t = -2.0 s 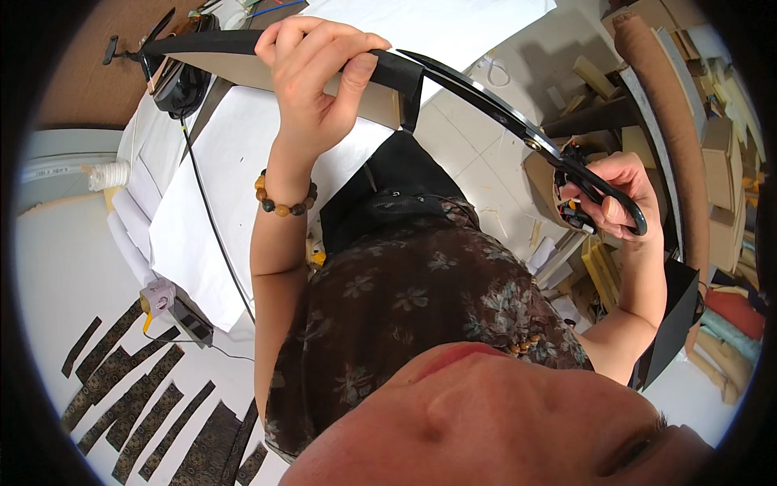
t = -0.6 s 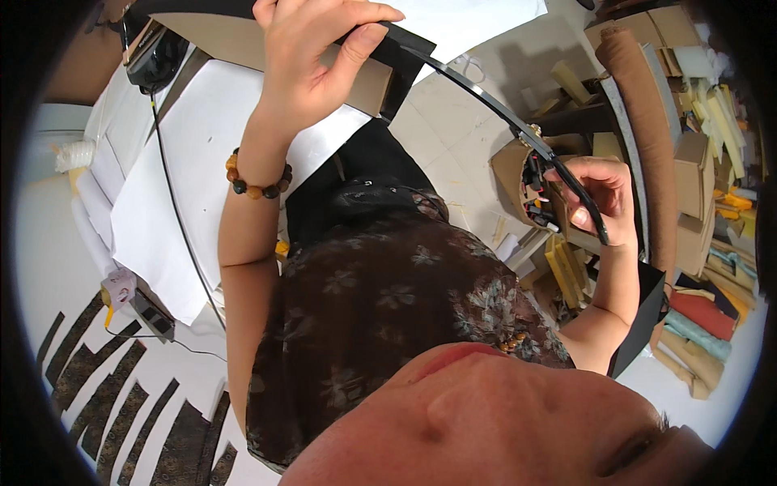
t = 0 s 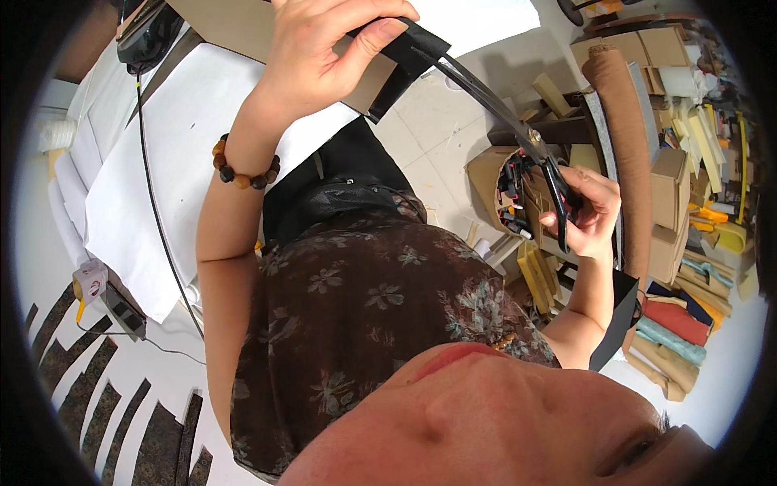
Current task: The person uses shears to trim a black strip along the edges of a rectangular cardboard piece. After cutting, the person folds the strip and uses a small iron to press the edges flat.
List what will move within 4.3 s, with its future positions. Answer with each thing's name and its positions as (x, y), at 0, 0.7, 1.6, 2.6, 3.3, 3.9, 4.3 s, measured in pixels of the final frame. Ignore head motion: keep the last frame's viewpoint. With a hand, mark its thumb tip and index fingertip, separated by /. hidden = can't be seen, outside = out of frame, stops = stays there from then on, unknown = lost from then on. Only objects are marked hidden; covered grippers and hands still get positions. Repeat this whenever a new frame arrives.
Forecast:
large black-handled shears: (534, 139) (534, 140) (536, 137) (537, 136) (561, 118) (454, 98) (450, 104)
cardboard panel with black edging: (273, 34) (269, 36) (270, 42) (306, 46) (329, 62) (331, 114) (321, 124)
left hand: (395, 24)/(404, 15) (402, 25)/(399, 17) (402, 24)/(400, 16) (384, 12)/outside outside (395, 27)/(373, 32) (396, 45)/(387, 36)
right hand: (540, 216)/(549, 174) (539, 216)/(549, 169) (538, 208)/(556, 169) (541, 204)/(556, 173) (547, 170)/(536, 150) (435, 95)/(421, 102) (415, 112)/(412, 114)

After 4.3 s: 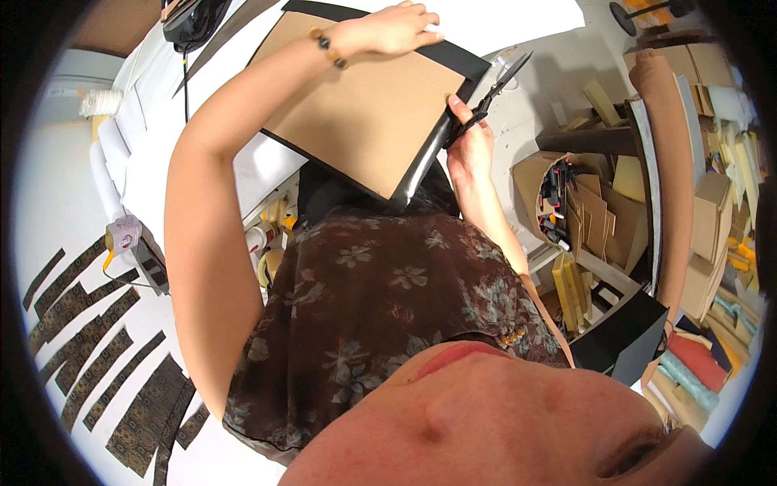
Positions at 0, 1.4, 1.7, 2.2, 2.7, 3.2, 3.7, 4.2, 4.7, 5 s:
large black-handled shears: (490, 95) (548, 176) (559, 157) (557, 155) (558, 157) (549, 163) (505, 170) (501, 166) (502, 169) (499, 178)
cardboard panel with black edging: (362, 104) (407, 25) (385, 40) (377, 41) (363, 38) (349, 27) outside outside outside outside
left hand: (438, 33)/(430, 25) outside outside outside outside outside outside outside outside outside
right hand: (454, 99)/(452, 102) (561, 248)/(542, 207) (572, 241)/(550, 192) (572, 241)/(551, 187) (575, 251)/(554, 198) (553, 245)/(545, 203) (537, 251)/(505, 199) (536, 250)/(500, 199) (559, 250)/(509, 210) (561, 251)/(510, 226)

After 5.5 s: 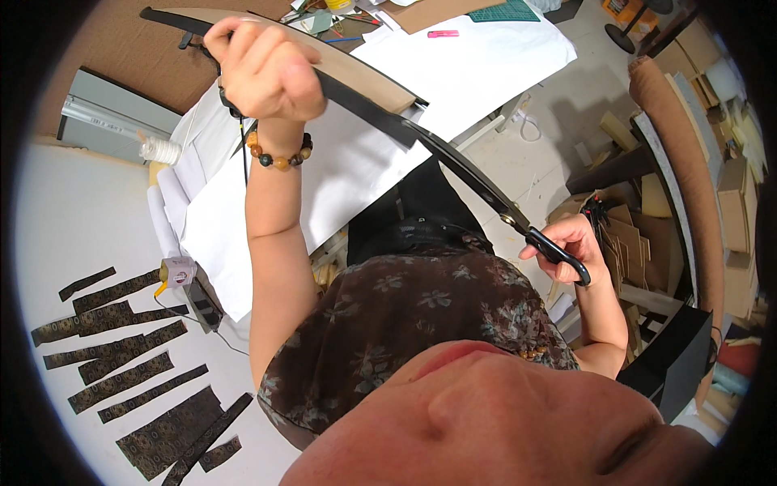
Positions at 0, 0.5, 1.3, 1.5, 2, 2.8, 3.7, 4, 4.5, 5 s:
large black-handled shears: (511, 215) (482, 98) (473, 69) (462, 101) (407, 167) (392, 166) (393, 163) (391, 163) (429, 98) (404, 187)
cardboard panel with black edging: (322, 68) (305, 125) (384, 153) stops
left hand: (304, 52)/(311, 56) (191, 109)/(231, 93) (329, 155)/(329, 142) (306, 188)/(301, 180) (325, 216)/(322, 211) (314, 203)/(312, 206) (313, 205)/(311, 208) (313, 208)/(311, 210) (292, 206)/(294, 207) (322, 218)/(321, 213)
right hand: (563, 278)/(524, 250) (483, 117)/(470, 135) (481, 110)/(493, 100) (481, 141)/(489, 122) (455, 175)/(430, 152) (437, 166)/(410, 148) (445, 156)/(411, 145) (443, 156)/(408, 147) (452, 143)/(460, 120) (453, 203)/(429, 175)

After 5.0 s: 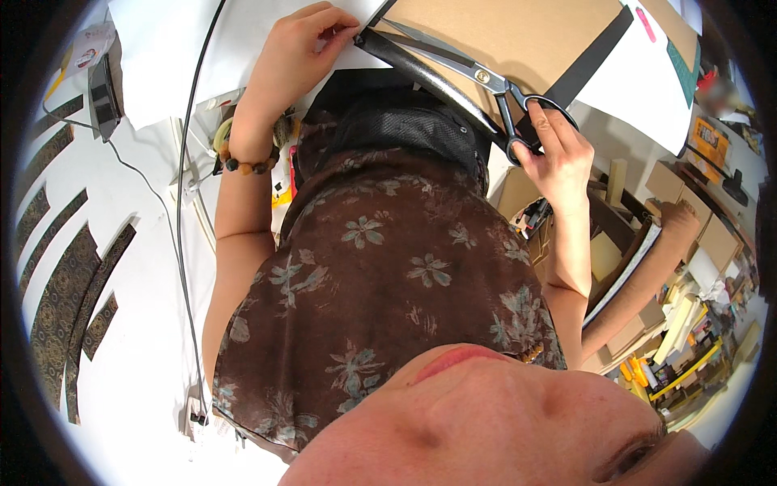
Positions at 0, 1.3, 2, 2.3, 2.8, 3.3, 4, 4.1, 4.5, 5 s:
large black-handled shears: (484, 77) (476, 72) (480, 65) (513, 63) (488, 61) (484, 61) (486, 58) (485, 57) (481, 57) (539, 52)
left hand: (355, 31)/(359, 23) (364, 34)/(366, 24) (361, 34)/(366, 24) (334, 35)/(331, 26) (367, 28)/(363, 30) (367, 30)/(363, 29) (367, 30)/(362, 29) (367, 30)/(362, 28) (369, 30)/(364, 29) (333, 25)/(331, 27)
right hand: (516, 142)/(530, 102) (525, 142)/(524, 97) (548, 132)/(540, 92) (552, 134)/(562, 93) (549, 139)/(544, 91) (547, 140)/(542, 88) (552, 137)/(550, 88) (552, 136)/(550, 88) (569, 127)/(552, 82) (588, 131)/(587, 92)

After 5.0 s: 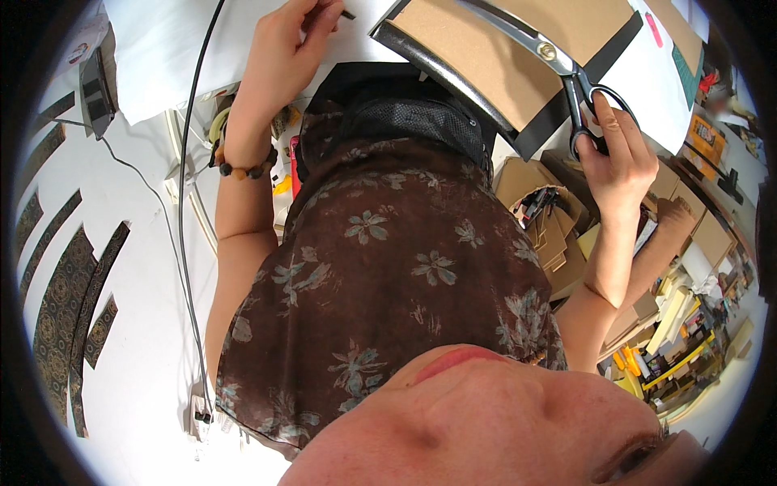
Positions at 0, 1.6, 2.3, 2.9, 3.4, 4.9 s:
large black-handled shears: (548, 51) (570, 140) (589, 126) (587, 122) (588, 134) (554, 155)
cardboard panel with black edging: (516, 36) (516, 36) (516, 36) (516, 36) (516, 36) (486, 13)
left hand: (340, 16)/(338, 17) (225, 160)/(223, 166) (222, 163)/(223, 180) (207, 172)/(217, 177) (470, 107)/(477, 106) (556, 112)/(556, 105)
right hand: (592, 130)/(593, 93) (547, 147)/(557, 144) (555, 151)/(562, 143) (556, 150)/(562, 143) (550, 161)/(566, 155) (549, 196)/(571, 182)

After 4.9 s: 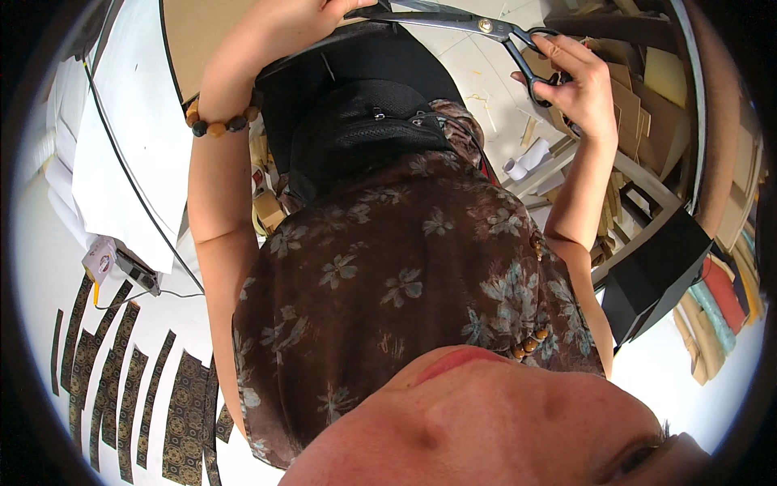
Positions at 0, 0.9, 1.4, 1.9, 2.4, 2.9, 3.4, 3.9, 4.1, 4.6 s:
large black-handled shears: (486, 26) (505, 30) (501, 29) (503, 29) (506, 28) (508, 21) (508, 18) (506, 20) (501, 18) (499, 17)
cardboard panel with black edging: (225, 30) (206, 46) (204, 47) (202, 53) (200, 61) (196, 67) stops
left hand: outside outside (379, 3)/outside outside stops
right hand: (531, 74)/(533, 36) (540, 75)/(543, 39) (535, 74)/(539, 41) (540, 72)/(544, 39) (545, 69)/(543, 40) (550, 62)/(546, 31) (549, 54)/(547, 25) (549, 58)/(546, 28) (548, 58)/(544, 25) (550, 57)/(543, 23)

